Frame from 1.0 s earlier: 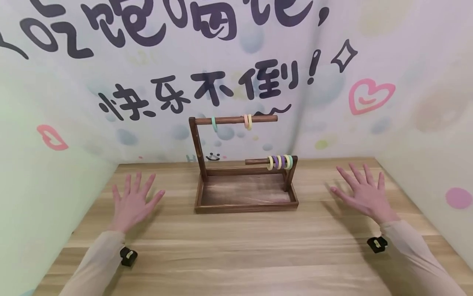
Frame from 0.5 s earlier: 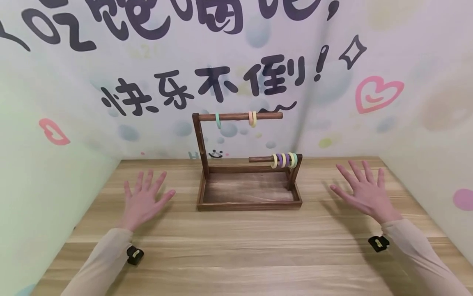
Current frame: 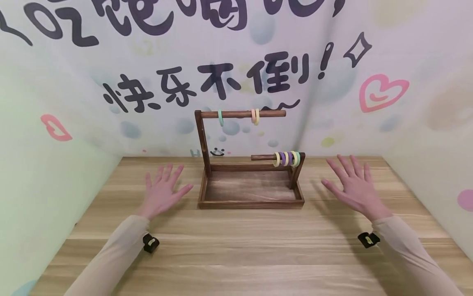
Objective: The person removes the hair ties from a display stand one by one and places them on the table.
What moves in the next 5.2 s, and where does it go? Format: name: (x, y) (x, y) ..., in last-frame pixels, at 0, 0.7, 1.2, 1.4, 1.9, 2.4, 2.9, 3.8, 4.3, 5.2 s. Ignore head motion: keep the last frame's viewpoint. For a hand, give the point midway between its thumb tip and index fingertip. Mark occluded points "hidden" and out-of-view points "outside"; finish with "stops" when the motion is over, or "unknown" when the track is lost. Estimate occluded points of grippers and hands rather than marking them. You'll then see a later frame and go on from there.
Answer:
pale yellow hair tie: (277, 160) (277, 160) (277, 160) (277, 160) (277, 160) (277, 158) (277, 156) (266, 156) (256, 157) (246, 165)
right hand: (325, 171) (309, 163) (293, 159) (285, 157) (277, 155) (275, 158) (273, 156) (263, 157) (253, 157) (243, 165)

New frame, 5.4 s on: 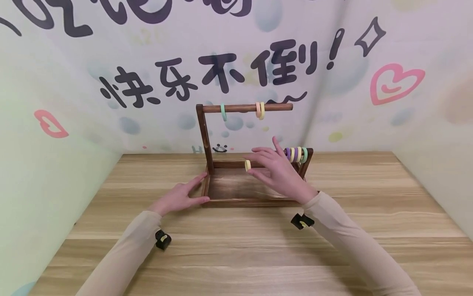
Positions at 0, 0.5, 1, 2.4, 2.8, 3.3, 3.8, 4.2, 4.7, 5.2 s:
pale yellow hair tie: (248, 165) (240, 182) (232, 198) (212, 223) (214, 223) (218, 226) stops
right hand: (245, 165) (238, 180) (230, 197) (210, 222) (212, 221) (220, 216) (230, 209) (242, 203) (266, 192) (286, 187)

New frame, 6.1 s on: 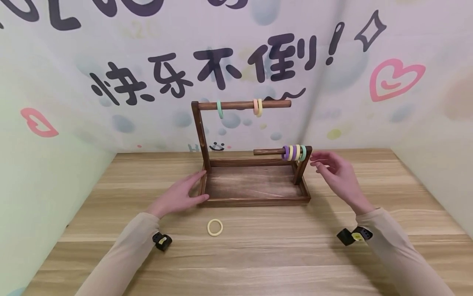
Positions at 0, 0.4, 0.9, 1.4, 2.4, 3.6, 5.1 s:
purple hair tie: (286, 153) (286, 153) (286, 153) (286, 153) (286, 153) (276, 149) (249, 153)
left hand: (206, 183) (213, 174) (227, 165) (257, 154) (287, 150) (277, 151) (250, 154)
right hand: (313, 160) (311, 151) stops

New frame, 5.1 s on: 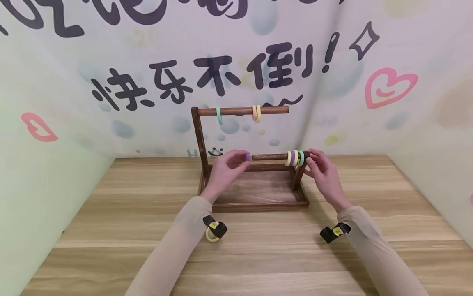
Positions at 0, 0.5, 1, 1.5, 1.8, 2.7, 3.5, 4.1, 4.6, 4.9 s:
purple hair tie: (248, 157) (242, 166) (246, 181) (241, 203) (241, 208) (235, 227) (233, 234) stops
left hand: (248, 159) (243, 164) (246, 180) (241, 200) (240, 206) (234, 224) (227, 226) (226, 222) (236, 201) (251, 175)

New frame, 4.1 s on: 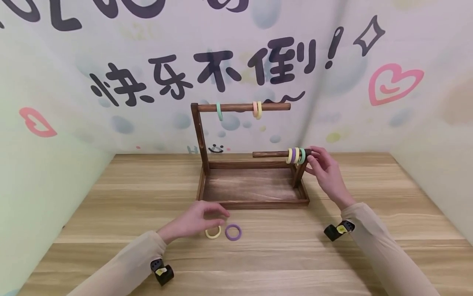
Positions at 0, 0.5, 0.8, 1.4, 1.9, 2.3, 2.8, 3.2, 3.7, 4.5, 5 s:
left hand: (226, 219) (236, 199) (251, 173) (260, 150) (268, 143) (277, 144) (286, 152) (288, 151) (291, 155) (288, 155) (282, 155)

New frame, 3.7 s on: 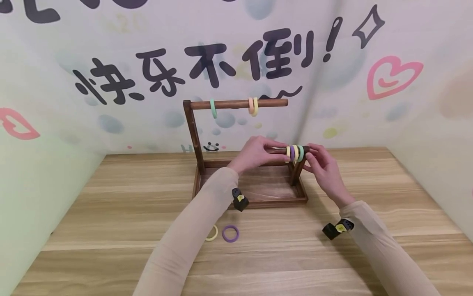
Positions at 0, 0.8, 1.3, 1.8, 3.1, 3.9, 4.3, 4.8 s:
pale yellow hair tie: (288, 153) (286, 153) (280, 153) (270, 153) (252, 156) (246, 166) (247, 171) (249, 179)
left hand: (289, 153) (286, 153) (279, 153) (270, 153) (254, 154) (245, 165) (245, 170) (248, 179)

